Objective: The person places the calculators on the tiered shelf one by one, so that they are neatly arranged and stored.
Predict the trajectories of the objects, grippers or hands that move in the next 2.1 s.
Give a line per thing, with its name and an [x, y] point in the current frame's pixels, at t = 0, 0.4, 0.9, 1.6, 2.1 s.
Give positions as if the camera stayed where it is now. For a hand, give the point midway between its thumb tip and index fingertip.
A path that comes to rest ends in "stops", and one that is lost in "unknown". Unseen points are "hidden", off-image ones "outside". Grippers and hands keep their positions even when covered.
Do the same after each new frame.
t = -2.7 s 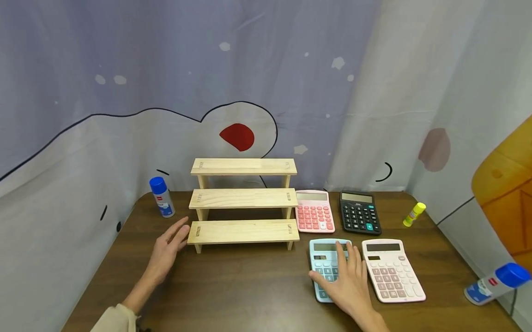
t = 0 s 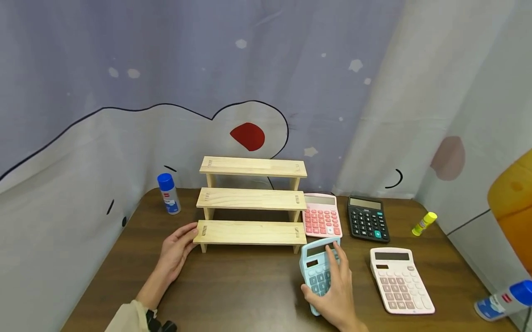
light blue calculator: [322, 273] [310, 277] [289, 284] [266, 267] [271, 207]
right hand: [311, 263] [299, 269] [279, 276] [259, 256] [264, 195]

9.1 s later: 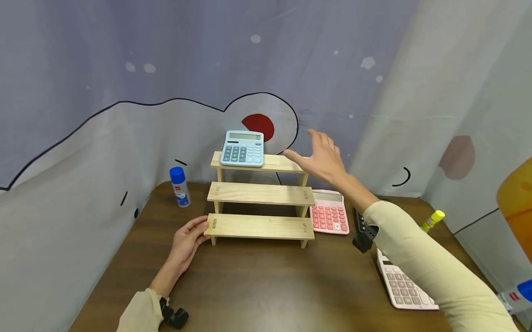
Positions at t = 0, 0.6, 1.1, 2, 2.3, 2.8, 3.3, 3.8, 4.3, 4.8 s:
white calculator with pale pink keys: [404, 279] [404, 279] [404, 279] [404, 279] [404, 279] [404, 279] [404, 279] [404, 273] [397, 269] [375, 263]
right hand: [294, 141] [312, 165] [344, 182] [369, 220] [380, 232] [392, 253] [389, 262] [388, 262] [380, 260] [360, 256]

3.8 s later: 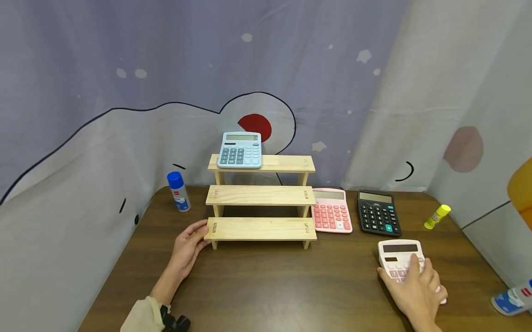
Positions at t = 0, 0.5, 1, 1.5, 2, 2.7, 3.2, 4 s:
white calculator with pale pink keys: [410, 272] [402, 269] [379, 262] [356, 257] [333, 259] [310, 264] [301, 236] [297, 161]
right hand: [393, 260] [384, 258] [364, 255] [342, 254] [320, 257] [297, 263] [287, 237] [285, 163]

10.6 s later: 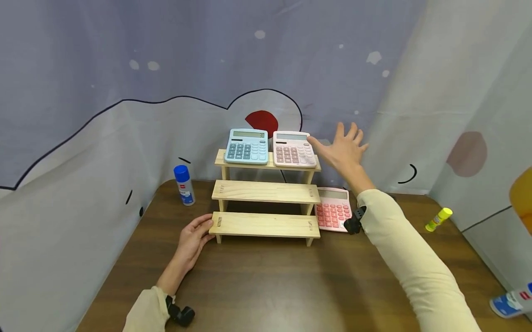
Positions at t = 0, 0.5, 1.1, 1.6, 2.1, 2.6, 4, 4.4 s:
right hand: [322, 130] [337, 136] [355, 154] [364, 174] [371, 187] [373, 199] [371, 208] [372, 209]

